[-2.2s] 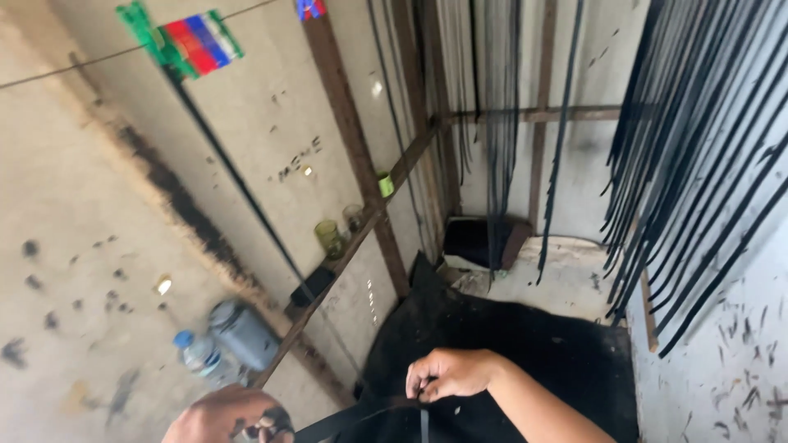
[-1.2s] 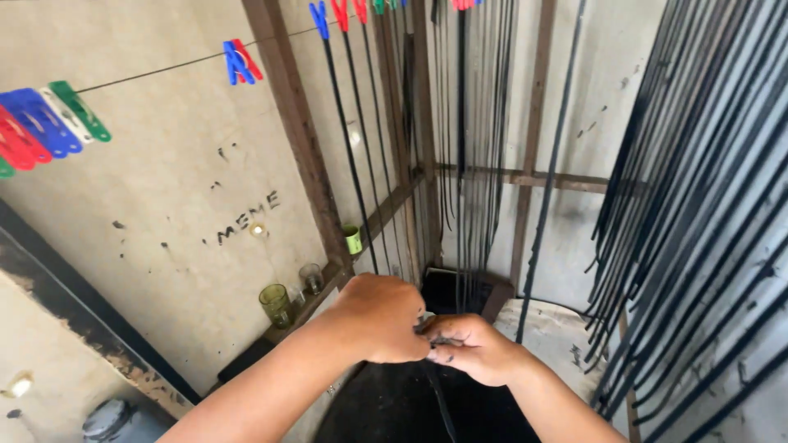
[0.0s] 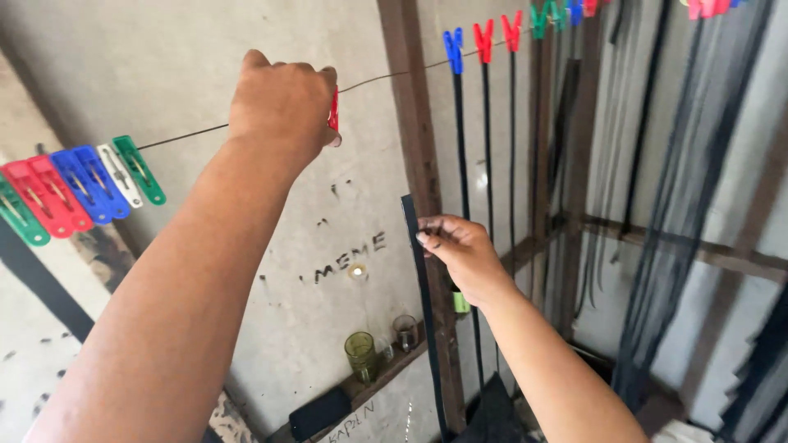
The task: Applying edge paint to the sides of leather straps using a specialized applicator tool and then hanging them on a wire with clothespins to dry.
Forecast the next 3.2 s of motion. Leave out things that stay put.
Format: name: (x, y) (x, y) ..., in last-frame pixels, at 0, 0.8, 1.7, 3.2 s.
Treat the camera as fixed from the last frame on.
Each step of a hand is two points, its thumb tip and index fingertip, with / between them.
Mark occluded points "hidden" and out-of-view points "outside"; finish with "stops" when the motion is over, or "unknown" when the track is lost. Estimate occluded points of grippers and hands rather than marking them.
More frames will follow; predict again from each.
black leather strap: (428, 320) (403, 275) (405, 261) (430, 244)
red clothespin: (334, 110) (347, 117) (361, 90) (412, 81)
left hand: (328, 137)/(308, 105) (347, 122)/(322, 104) (366, 57)/(343, 79) (419, 45)/(394, 68)
right hand: (420, 238)/(416, 226) (385, 191)/(379, 179) (379, 162)/(375, 147) (442, 318)/(439, 301)

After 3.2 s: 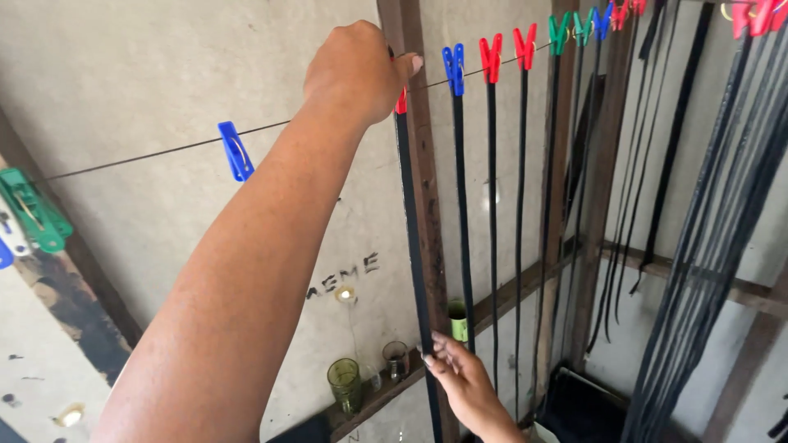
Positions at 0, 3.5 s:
left hand: (411, 60)/(381, 84) outside

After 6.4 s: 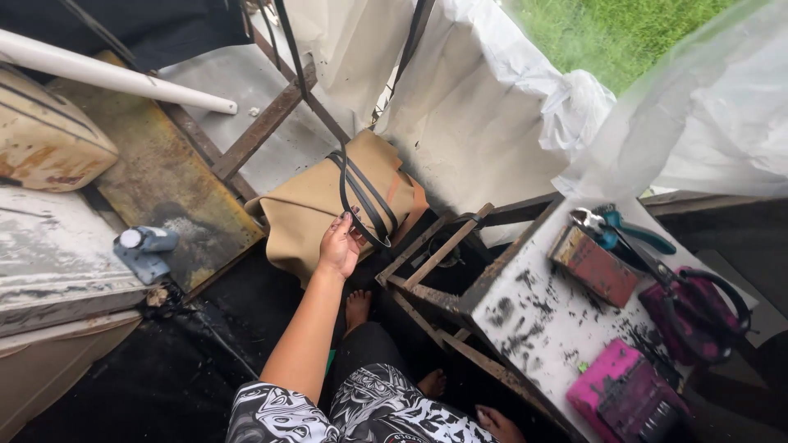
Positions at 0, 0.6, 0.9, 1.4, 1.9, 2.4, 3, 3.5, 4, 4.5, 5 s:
black leather strap: (348, 214) outside outside (601, 421) outside outside outside (674, 424) outside outside outside
left hand: (348, 215)/(355, 209) (390, 355)/(402, 334) (342, 303)/(349, 285) (378, 222)/(390, 217) (589, 381)/(639, 353) (612, 377)/(636, 371) (574, 319)/(596, 314) (545, 299)/(553, 298) (563, 325)/(569, 328) (619, 381)/(622, 388) (664, 430)/(665, 433)
right hand: (477, 410)/(471, 403) outside/(448, 438) outside outside outside outside outside (679, 438)/(675, 438) outside outside outside

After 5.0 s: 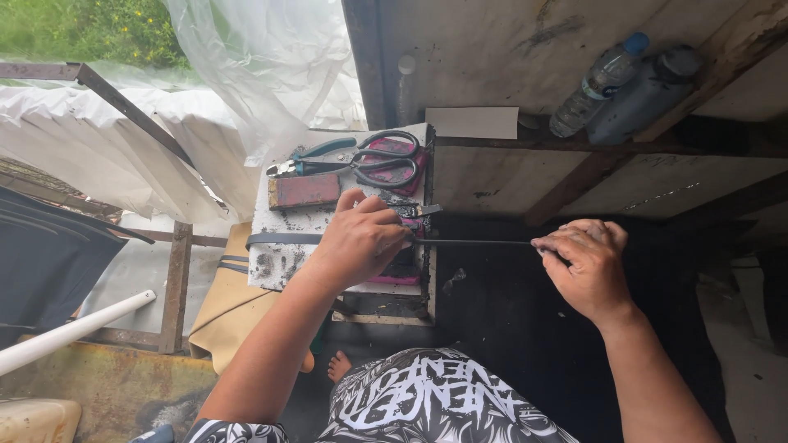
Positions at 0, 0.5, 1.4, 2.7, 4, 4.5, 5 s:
black leather strap: (431, 241) (421, 240) (360, 239) (440, 247) (378, 236) (436, 240) (464, 241)
left hand: (401, 240)/(398, 241) (407, 243)/(405, 233) (314, 236)/(312, 234) (423, 243)/(419, 235) (304, 234)/(305, 230) (362, 236)/(359, 236) (404, 240)/(396, 235)
right hand: (548, 249)/(540, 246) (457, 242)/(445, 238) (440, 237)/(424, 238) (485, 249)/(466, 241) (464, 239)/(448, 238) (528, 246)/(509, 245) (557, 249)/(543, 244)

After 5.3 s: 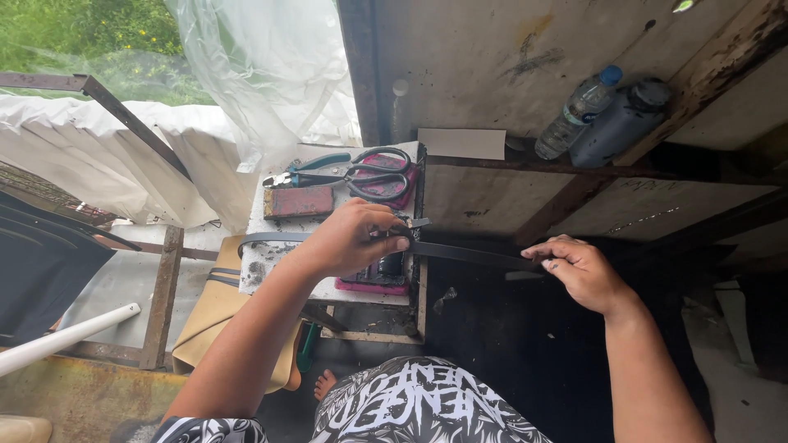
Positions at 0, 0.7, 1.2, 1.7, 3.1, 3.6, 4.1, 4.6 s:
black leather strap: (453, 252) (402, 248) (349, 251) (370, 256) (477, 259) (434, 260) (365, 254) (387, 256)
left hand: (409, 240)/(401, 237) (339, 245)/(341, 229) (253, 252)/(252, 243) (276, 250)/(276, 245) (411, 245)/(406, 244) (387, 253)/(392, 240) (255, 257)/(254, 248) (278, 254)/(278, 250)
right hand: (545, 262)/(528, 256) (465, 254)/(449, 246) (418, 256)/(401, 253) (439, 259)/(422, 258) (552, 263)/(533, 260) (472, 262)/(456, 254) (426, 255)/(407, 253) (446, 257)/(430, 257)

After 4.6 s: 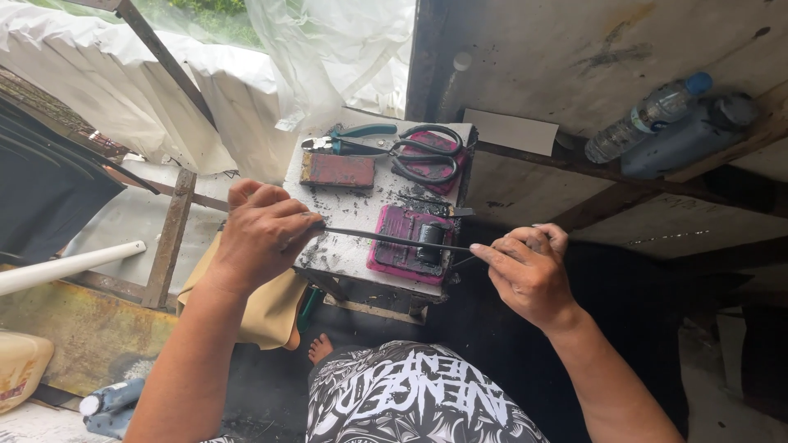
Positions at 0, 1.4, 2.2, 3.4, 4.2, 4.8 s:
black leather strap: (431, 246) (549, 273) (478, 251) (479, 254) (560, 273) (567, 273)
left hand: (318, 227)/(319, 223) (451, 236)/(449, 230) (372, 229)/(374, 212) (347, 223)/(346, 223) (434, 244)/(430, 241) (467, 225)/(460, 217)
right hand: (491, 256)/(475, 254) (592, 282)/(576, 274) (516, 259)/(503, 252) (525, 265)/(513, 263) (597, 285)/(589, 283) (605, 274)/(580, 274)

